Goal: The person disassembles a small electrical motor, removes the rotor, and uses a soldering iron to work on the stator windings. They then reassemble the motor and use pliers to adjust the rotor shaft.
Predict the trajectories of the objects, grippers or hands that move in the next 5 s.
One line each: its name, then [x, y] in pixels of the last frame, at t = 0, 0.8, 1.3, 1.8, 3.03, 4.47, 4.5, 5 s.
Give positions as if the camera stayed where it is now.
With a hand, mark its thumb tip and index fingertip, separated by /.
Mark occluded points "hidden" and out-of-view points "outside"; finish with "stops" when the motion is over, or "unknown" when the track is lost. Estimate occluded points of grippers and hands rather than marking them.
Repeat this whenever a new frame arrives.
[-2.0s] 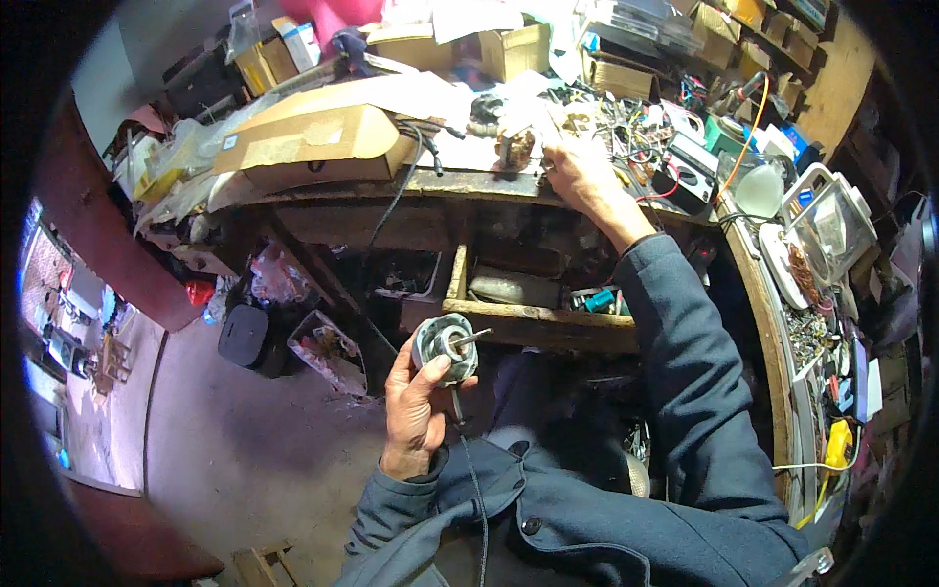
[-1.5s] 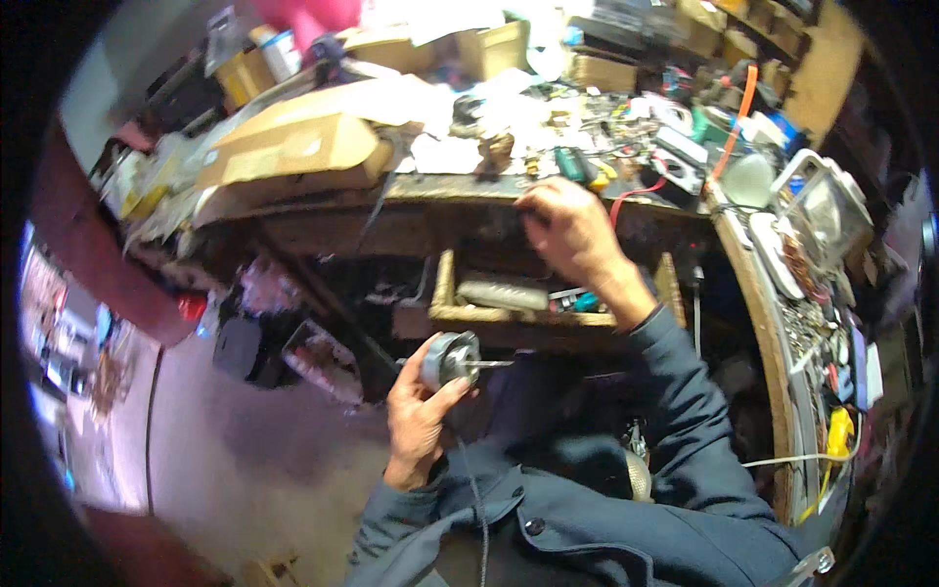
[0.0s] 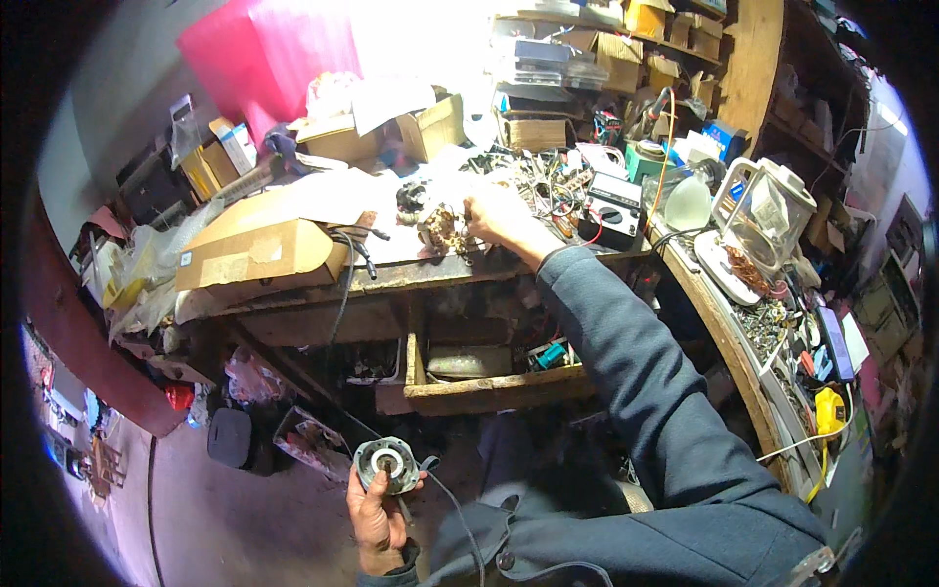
round metal motor housing: [386, 464] [394, 456] [394, 461] [379, 433] [376, 416] [385, 421] stops
metal rotor with long shaft: [386, 462] [396, 454] [396, 459] [370, 430] [362, 417] [369, 427] [369, 428] [372, 435]
needle-nose pliers: hidden hidden [490, 199] [500, 192] [474, 406] [452, 433] stops
left hand: [382, 471]/[376, 451] [392, 464]/[383, 440] [388, 464]/[382, 444] [350, 436]/[376, 422] [353, 423]/[390, 410] [348, 428]/[397, 408] [349, 429]/[398, 408] [350, 437]/[402, 423]
right hand: [475, 218]/[473, 210] [491, 230]/[498, 223] [485, 201]/[491, 206] [527, 175]/[505, 185] [493, 435]/[507, 425] [470, 452]/[483, 441] stops

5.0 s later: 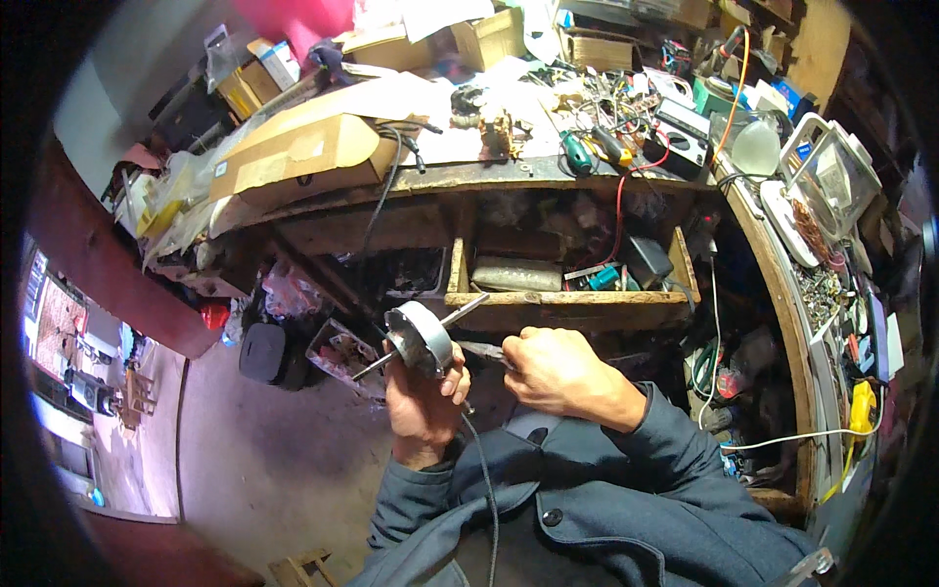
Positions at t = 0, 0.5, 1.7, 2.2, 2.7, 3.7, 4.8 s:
round metal motor housing: [421, 338] [427, 342] [435, 357] [446, 363] [455, 364] [436, 370] [444, 369]
metal rotor with long shaft: [403, 345] [412, 354] [423, 369] [433, 378] [442, 378] [426, 385] [431, 382]
needle-nose pliers: [490, 352] hidden [496, 333] [490, 331] [498, 334] [499, 329] [484, 340]
left hand: [379, 347]/[437, 333] [380, 350]/[444, 342] [387, 363]/[439, 349] [398, 374]/[433, 346] [413, 376]/[435, 348] [390, 381]/[417, 350] [399, 377]/[427, 351]
right hand: [508, 372]/[520, 358] [524, 385]/[532, 371] [515, 370]/[526, 355] [506, 363]/[518, 351] [514, 364]/[522, 352] [509, 380]/[526, 357] [509, 374]/[513, 358]

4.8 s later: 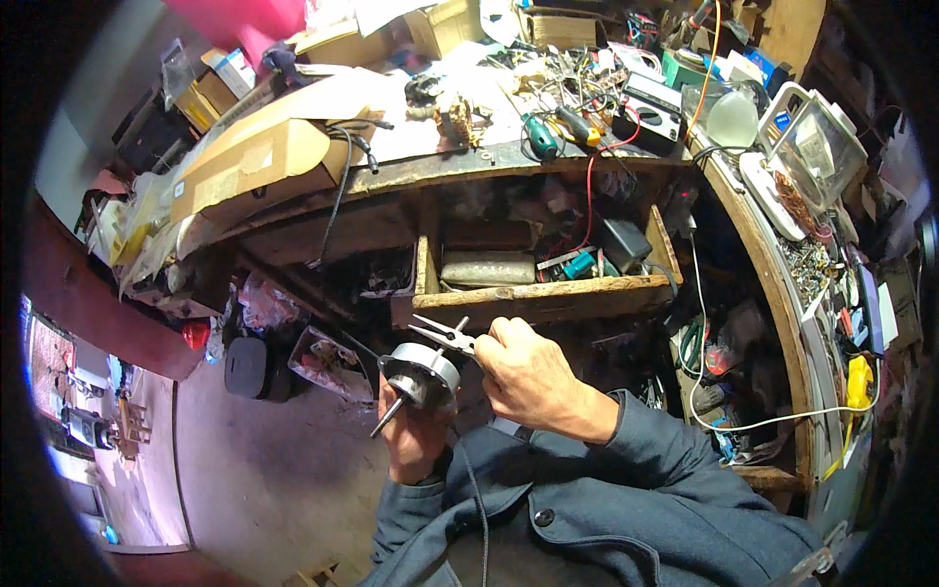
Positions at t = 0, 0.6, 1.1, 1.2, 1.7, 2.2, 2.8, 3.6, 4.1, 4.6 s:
round metal motor housing: [421, 374] [422, 371] [404, 364] [404, 361] [423, 326] [440, 322] [445, 321] [481, 364] [467, 372] [471, 364]
metal rotor with long shaft: [409, 389] [414, 380] [392, 368] [393, 365] [441, 334] [466, 333] [472, 341] [523, 371] [520, 384] [535, 386]
needle-nose pliers: [459, 342] [513, 173] [533, 117] [535, 109] hidden hidden hidden hidden hidden hidden
left hand: [376, 387]/[402, 356] [376, 381]/[410, 356] [364, 367]/[413, 352] [362, 363]/[414, 349] [403, 334]/[418, 309] [434, 335]/[432, 312] [439, 341]/[407, 301] [517, 389]/[483, 336] [502, 397]/[475, 342] [491, 388]/[478, 337]
right hand: [488, 375]/[490, 359] [534, 208]/[541, 194] [532, 120]/[546, 114] [548, 104]/[559, 102] [455, 363]/[439, 318] [473, 362]/[476, 313] [483, 365]/[483, 317] [498, 404]/[492, 380] [505, 408]/[515, 378] [520, 406]/[530, 383]

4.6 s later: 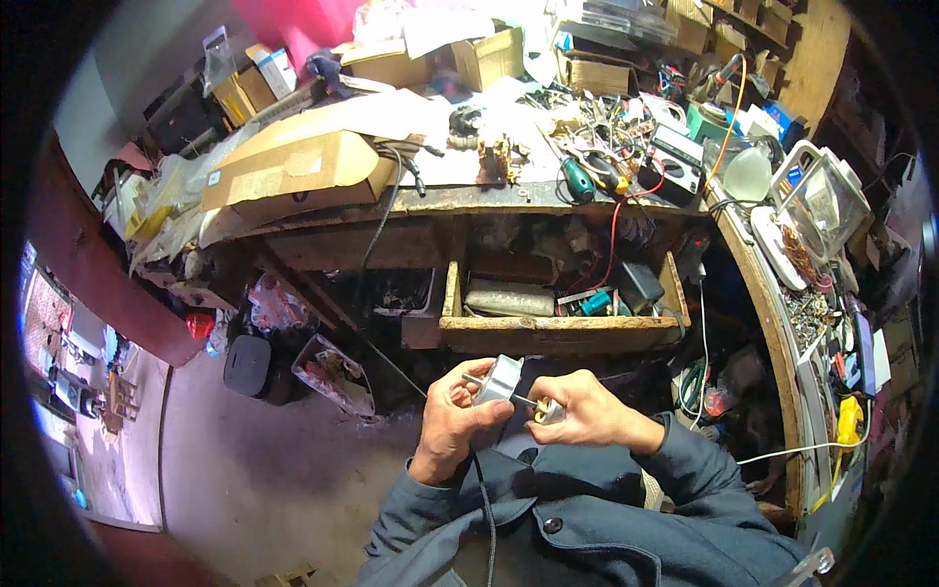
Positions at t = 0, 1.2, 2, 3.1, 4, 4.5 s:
round metal motor housing: [499, 383] [454, 165] [438, 161] [451, 160] stops
metal rotor with long shaft: [547, 411] [593, 398] [597, 345] [566, 365] [555, 386] [560, 390]
beige plastic shaft spacer: [541, 406] [586, 392] [590, 339] [556, 363] [541, 385] [516, 381]
left hand: [510, 408]/[498, 361] [429, 148]/[455, 165] [435, 168]/[415, 179] [550, 381]/[559, 350] [532, 393]/[531, 378] [512, 387]/[509, 374]
right hand: [532, 428]/[543, 407] [569, 410]/[585, 395] [573, 364]/[602, 325] [546, 394]/[561, 346] [541, 418]/[546, 369] [549, 417]/[556, 374]

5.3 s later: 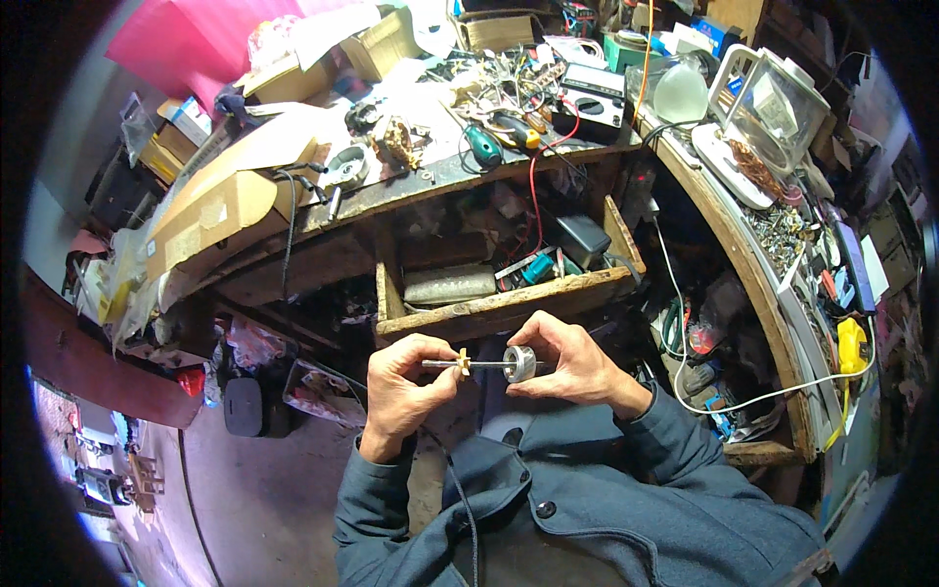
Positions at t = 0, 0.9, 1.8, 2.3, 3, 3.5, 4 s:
metal rotor with long shaft: [519, 364] [539, 367] [548, 374] [542, 369] [539, 374] [539, 373] [545, 362]
right hand: [514, 393]/[515, 347] [531, 391]/[537, 351] [542, 400]/[541, 365] [532, 396]/[536, 360] [530, 401]/[534, 364] [532, 399]/[534, 362] [534, 389]/[540, 351]

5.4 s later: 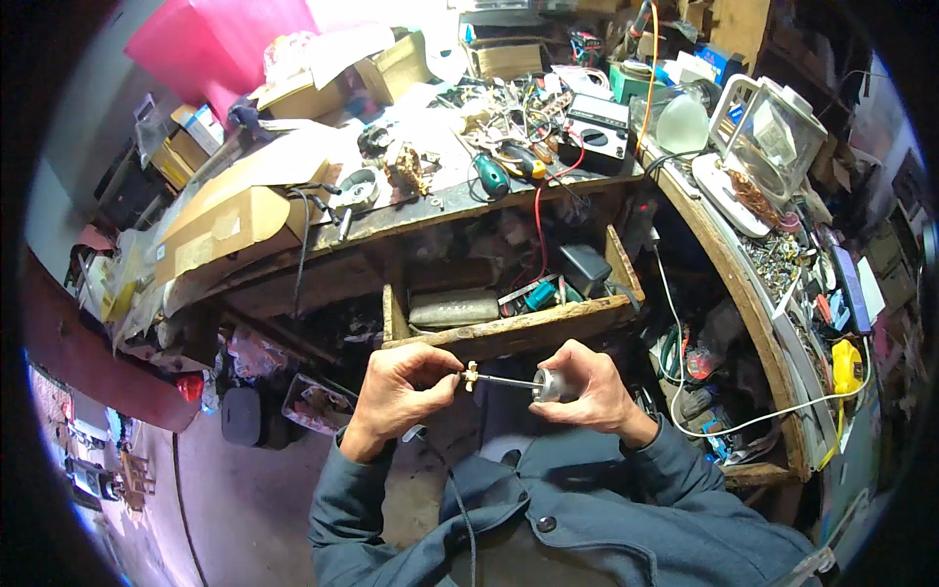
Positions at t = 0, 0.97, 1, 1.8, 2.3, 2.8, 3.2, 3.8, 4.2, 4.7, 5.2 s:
metal rotor with long shaft: [547, 386] [552, 387] [552, 387] [550, 391] [553, 395] [553, 396] [558, 395] [574, 402] [574, 395] [579, 371] [566, 375]
beige plastic shaft spacer: [471, 376] [480, 377] [480, 377] [475, 380] [476, 385] [474, 384] [481, 383] [499, 388] [499, 382] [510, 343] [496, 359]
left hand: [452, 382]/[457, 368] [464, 385]/[472, 365] [465, 386]/[473, 366] [459, 386]/[465, 372] [457, 392]/[459, 378] [456, 390]/[461, 376] [442, 372]/[449, 362] [440, 184]/[445, 182] [434, 177]/[437, 177] [469, 270]/[475, 249] [497, 375]/[506, 345]
right hand: [535, 411]/[545, 375] [543, 407]/[548, 381] [543, 407]/[548, 381] [541, 415]/[548, 383] [542, 418]/[546, 384] [540, 421]/[547, 382] [545, 418]/[551, 383] [561, 423]/[568, 393] [562, 417]/[571, 387] [564, 390]/[575, 361] [552, 396]/[562, 365]

